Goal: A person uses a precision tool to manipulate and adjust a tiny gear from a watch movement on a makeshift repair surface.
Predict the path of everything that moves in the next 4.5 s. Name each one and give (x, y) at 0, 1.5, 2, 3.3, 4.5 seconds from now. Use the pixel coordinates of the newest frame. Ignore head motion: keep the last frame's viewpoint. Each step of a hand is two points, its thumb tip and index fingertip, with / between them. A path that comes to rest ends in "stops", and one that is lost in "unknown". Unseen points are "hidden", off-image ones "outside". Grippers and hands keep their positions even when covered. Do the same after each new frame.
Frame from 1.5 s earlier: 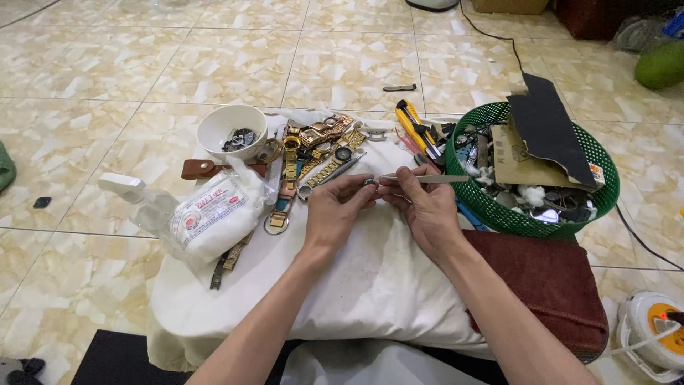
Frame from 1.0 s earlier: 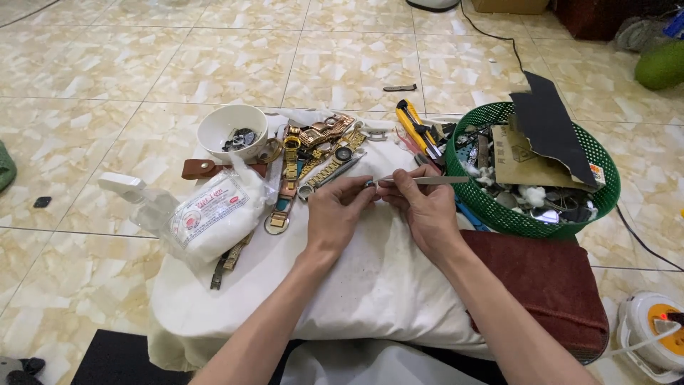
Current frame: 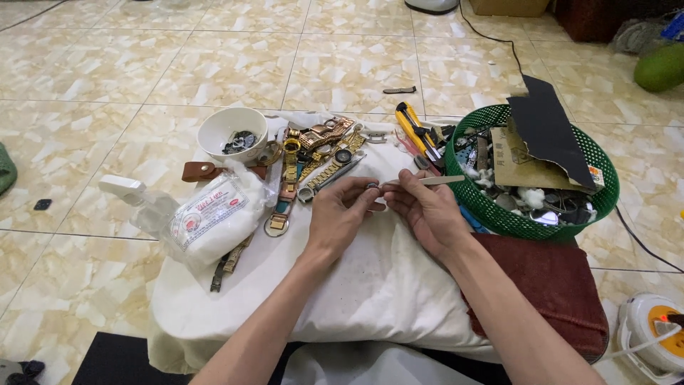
left hand: (375, 194)/(379, 183) (364, 181)/(370, 179) (365, 183)/(370, 181) (365, 183)/(370, 182) (367, 191)/(372, 175)

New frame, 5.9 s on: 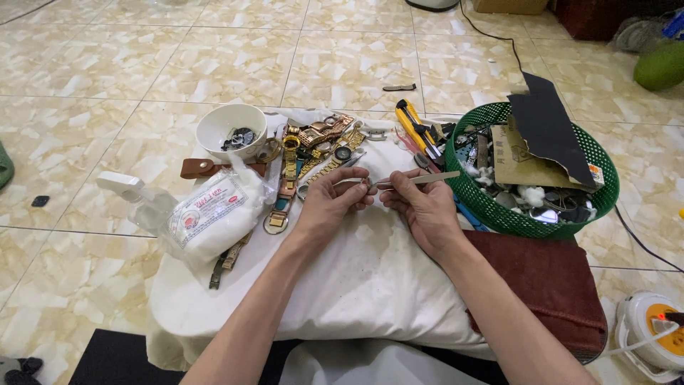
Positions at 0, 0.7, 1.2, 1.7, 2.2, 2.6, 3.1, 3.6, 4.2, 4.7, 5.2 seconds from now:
metal tweezers: (419, 180) (421, 180) (421, 178) (421, 179) (421, 179) (420, 180) (419, 179) (420, 178) (424, 179) (406, 185) (405, 185)
left hand: (364, 189)/(366, 173) (366, 189)/(366, 166) (371, 193)/(371, 169) (371, 193)/(370, 177) (373, 194)/(369, 181) (373, 193)/(369, 182) (375, 195)/(368, 181) (379, 195)/(367, 178) (380, 200)/(359, 176) (376, 207)/(364, 179) (376, 205)/(368, 182)
right hand: (394, 174)/(396, 180) (399, 171)/(401, 178) (399, 169)/(401, 178) (400, 169)/(401, 177) (400, 171)/(400, 179) (398, 171)/(400, 181) (397, 171)/(400, 178) (397, 170)/(398, 178) (406, 168)/(410, 176) (380, 198)/(375, 190) (377, 194)/(374, 193)

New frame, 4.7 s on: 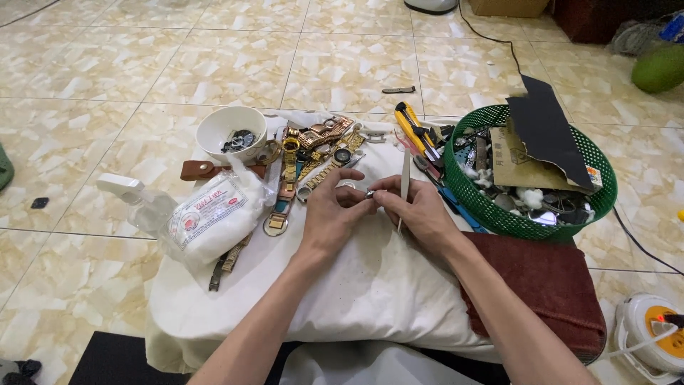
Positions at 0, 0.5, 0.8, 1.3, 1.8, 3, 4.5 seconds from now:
left hand: (375, 207)/(363, 179) (375, 206)/(367, 182) (379, 204)/(368, 177) (380, 199)/(374, 188) (379, 202)/(373, 192) (374, 196)/(377, 175) (371, 185)/(375, 178)
right hand: (379, 198)/(373, 190) (376, 195)/(373, 194) (381, 190)/(377, 187) (381, 187)/(378, 186) (378, 191)/(376, 187) (383, 184)/(378, 187) (383, 185)/(380, 186)

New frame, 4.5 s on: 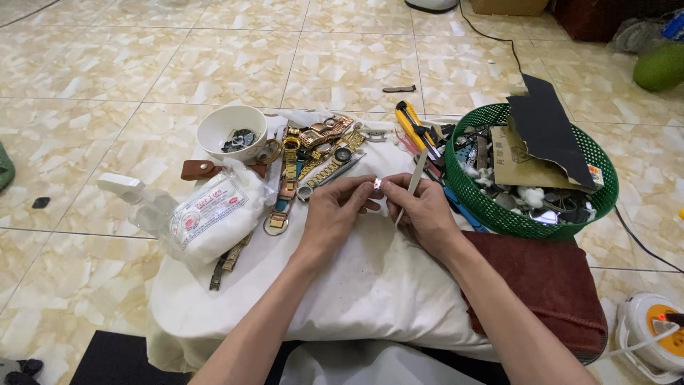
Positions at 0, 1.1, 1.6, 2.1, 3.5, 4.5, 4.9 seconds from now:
tiny silver watch part: hidden hidden hidden (375, 180) (381, 203) stops

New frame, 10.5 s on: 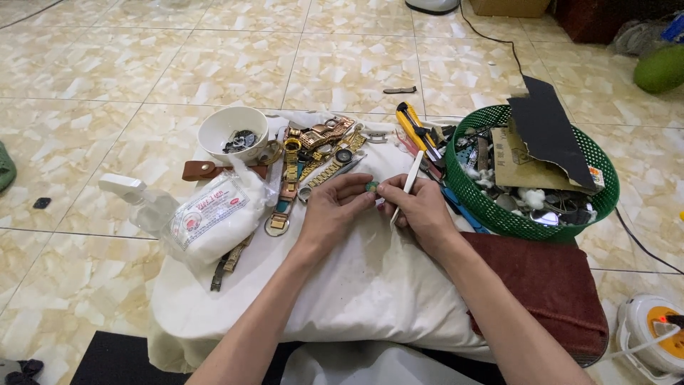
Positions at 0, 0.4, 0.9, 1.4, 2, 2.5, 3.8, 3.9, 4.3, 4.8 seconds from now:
left hand: (374, 199)/(369, 177) (374, 197)/(371, 178) (372, 198)/(368, 176) (369, 197)/(366, 180) (369, 198)/(369, 181) (366, 191)/(366, 178) (368, 186)/(371, 184) stops

